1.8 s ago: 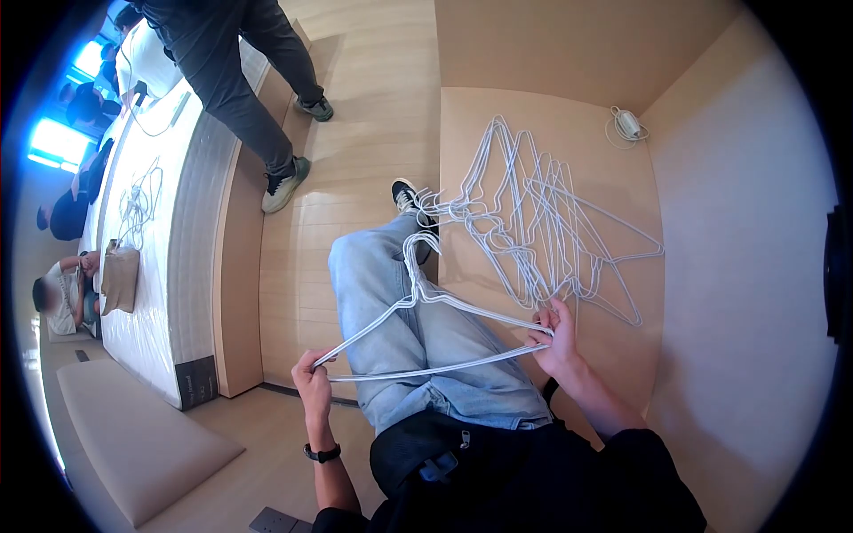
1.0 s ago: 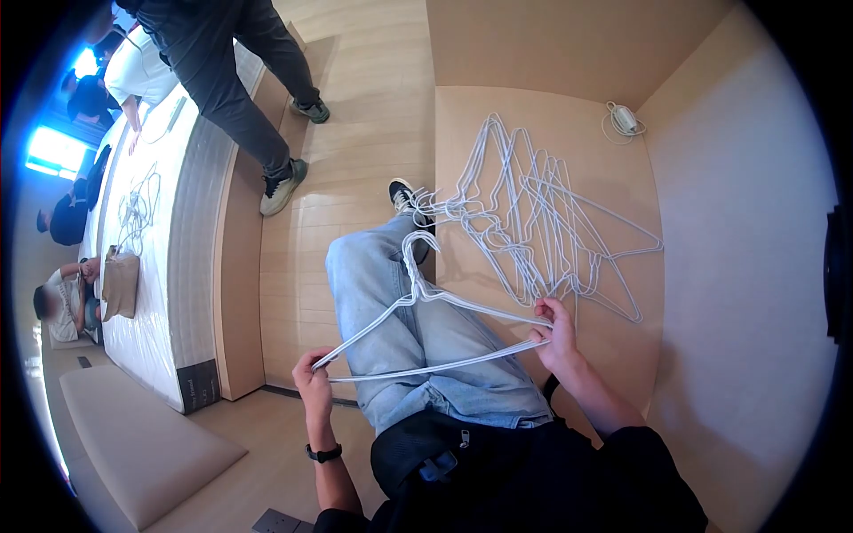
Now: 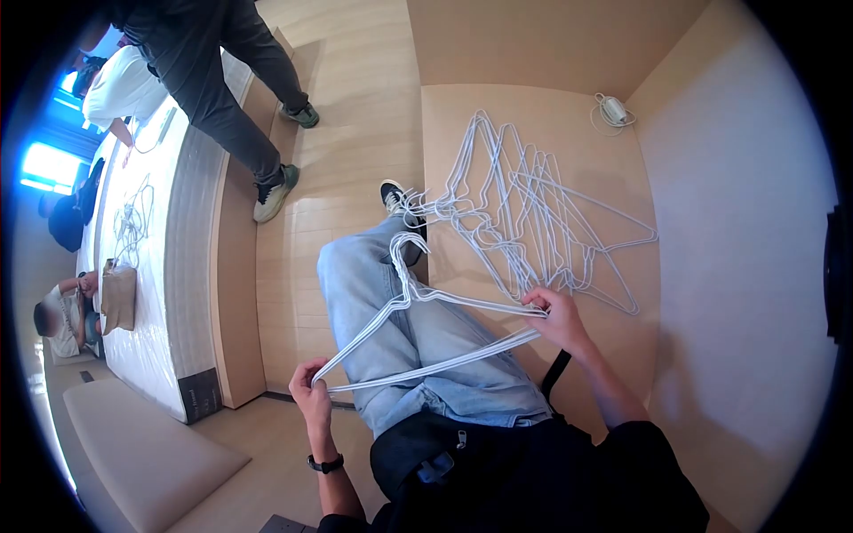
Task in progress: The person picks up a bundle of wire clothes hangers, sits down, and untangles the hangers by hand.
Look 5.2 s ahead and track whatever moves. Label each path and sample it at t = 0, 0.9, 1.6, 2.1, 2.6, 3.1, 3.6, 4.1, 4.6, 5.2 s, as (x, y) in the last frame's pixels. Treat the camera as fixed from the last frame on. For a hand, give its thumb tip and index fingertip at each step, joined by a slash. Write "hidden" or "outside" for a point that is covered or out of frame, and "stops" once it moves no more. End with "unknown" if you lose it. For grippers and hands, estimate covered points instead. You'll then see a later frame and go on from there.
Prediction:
small bunch of white wire hangers: (582, 223) (582, 223) (582, 223) (594, 231) (594, 229) (591, 229) (592, 241) (544, 226) (502, 243) (477, 267)
right hand: (528, 319)/(526, 303) (555, 287)/(555, 269) (610, 261)/(611, 206) (609, 261)/(611, 218) (622, 260)/(624, 219) (631, 266)/(629, 229) (635, 285)/(637, 248) (573, 298)/(559, 266) (535, 352)/(514, 317) (447, 372)/(463, 386)

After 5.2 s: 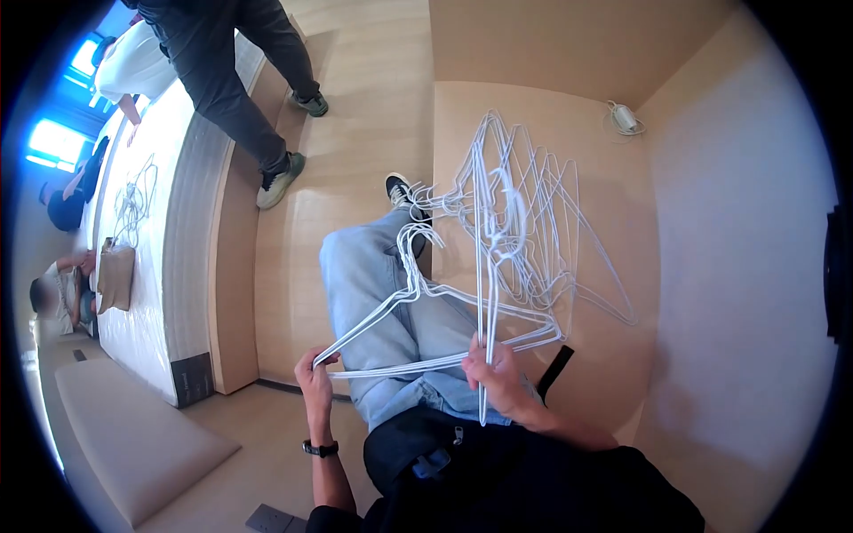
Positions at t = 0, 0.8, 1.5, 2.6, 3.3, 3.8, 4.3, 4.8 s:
small bunch of white wire hangers: (493, 260) (390, 270) (398, 273) (429, 306) hidden hidden hidden hidden
left hand: (320, 359)/(329, 352) (327, 365)/(326, 359) (339, 363)/(329, 358) (341, 365)/(330, 357) (341, 364)/(330, 356) (329, 359)/(330, 353) (330, 356)/(331, 349) (378, 375)/(341, 337)
right hand: (457, 365)/(471, 380) (352, 341)/(375, 358) (449, 313)/(445, 302) (548, 299)/(539, 276) (528, 313)/(533, 295) (528, 295)/(520, 301) (525, 292)/(518, 302) (535, 282)/(530, 288)

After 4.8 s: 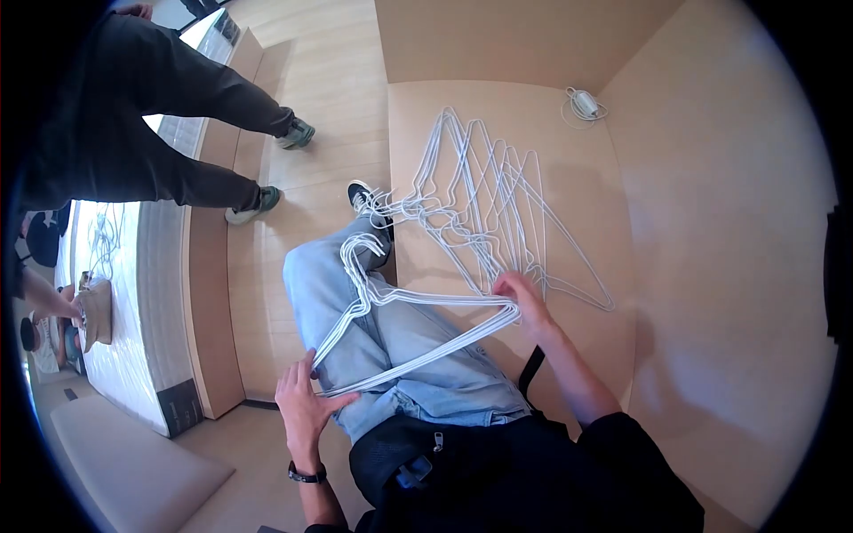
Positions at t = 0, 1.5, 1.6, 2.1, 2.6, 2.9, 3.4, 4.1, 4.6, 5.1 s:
small bunch of white wire hangers: (556, 253) (569, 267) (567, 270) (553, 284) (569, 267) (575, 256) (481, 317) (454, 382) (442, 338) (441, 339)
right hand: (504, 277)/(499, 284) (569, 299)/(573, 298) (566, 305)/(569, 303) (560, 324)/(566, 324) (582, 308)/(589, 319) (589, 285)/(594, 302) (483, 318)/(465, 353) (406, 375)/(386, 369) (400, 302)/(389, 312) (394, 304)/(385, 312)

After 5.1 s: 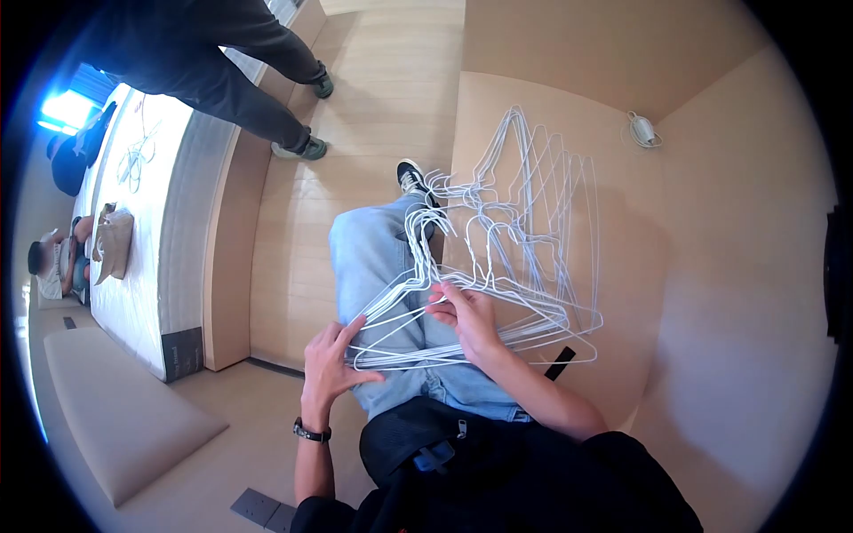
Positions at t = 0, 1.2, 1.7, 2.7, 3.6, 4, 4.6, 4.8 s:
stack of white wire hangers: (432, 312) (433, 308) (443, 309) (440, 307) (452, 298) (444, 299) (430, 308) (424, 309)
small bunch of white wire hangers: (485, 326) (492, 324) (453, 314) hidden hidden hidden hidden hidden
left hand: (386, 373)/(362, 316) (384, 360)/(365, 313) (386, 360)/(364, 311) (387, 364)/(364, 305) (386, 360)/(362, 308) (374, 355)/(358, 315) (335, 340)/(333, 335) (339, 334)/(335, 336)
right hand: (448, 283)/(435, 290) (535, 308)/(533, 296) (491, 299)/(484, 283) (499, 299)/(494, 289) (585, 286)/(563, 269) (575, 276)/(564, 289) (554, 286)/(531, 276) (556, 285)/(543, 278)

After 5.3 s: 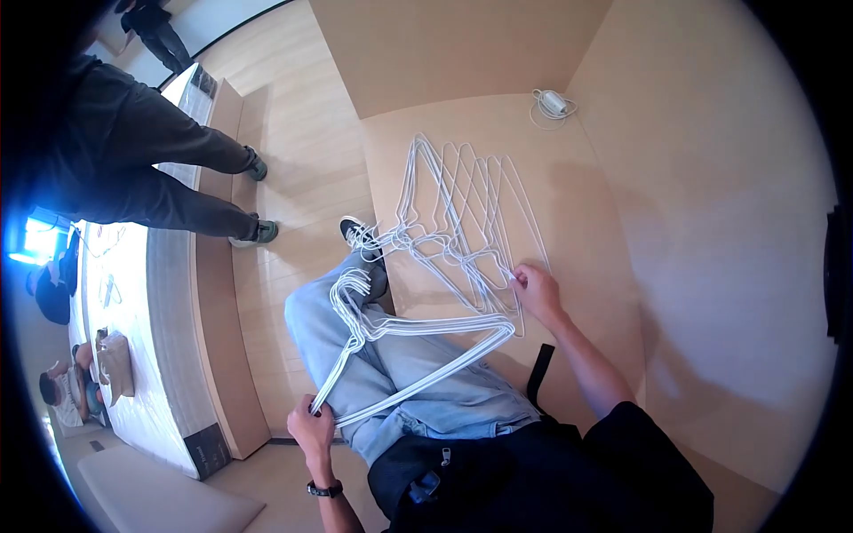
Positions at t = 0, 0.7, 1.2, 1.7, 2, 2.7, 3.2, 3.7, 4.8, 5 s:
pair of white wire hangers: (520, 243) (528, 262) (508, 342) (443, 347) (414, 356) (415, 352) (412, 351) (411, 354) stops
left hand: (319, 403)/(318, 403) (319, 404)/(318, 403) (319, 403)/(318, 403) (327, 405)/(320, 401) (340, 405)/(321, 397) (336, 402)/(320, 397) stops
right hand: (514, 281)/(518, 274) (532, 278)/(537, 270) (501, 341)/(491, 332) (382, 357)/(374, 356) (359, 365)/(355, 364) (516, 304)/(509, 294) (521, 316)/(515, 293) (516, 323)/(511, 306) (509, 326)/(511, 326) (507, 326)/(510, 325)

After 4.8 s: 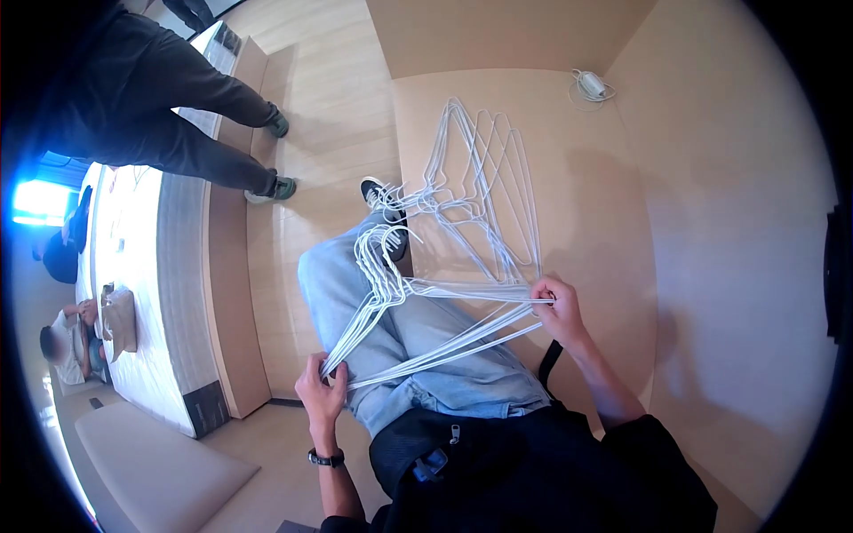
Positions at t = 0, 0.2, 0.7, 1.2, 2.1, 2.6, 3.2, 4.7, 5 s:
stack of white wire hangers: (414, 321) (413, 321) (409, 322) (410, 322) (405, 324) (400, 335) stops
single white wire hanger: hidden hidden hidden hidden hidden hidden hidden (409, 381) (396, 362)
left hand: (343, 362)/(329, 360) (341, 363)/(329, 360) (339, 367)/(328, 361) (329, 367)/(326, 357) (313, 382)/(319, 361) (309, 378)/(312, 369) (308, 385)/(311, 370) (336, 401)/(336, 397) (343, 361)/(342, 359)
right hand: (532, 300)/(536, 300) (530, 299)/(534, 299) (522, 301)/(525, 295) (504, 304)/(493, 285) (509, 307)/(503, 291) (507, 313)/(504, 300) (491, 309)/(488, 282) (493, 313)/(479, 298) (498, 316)/(479, 299)

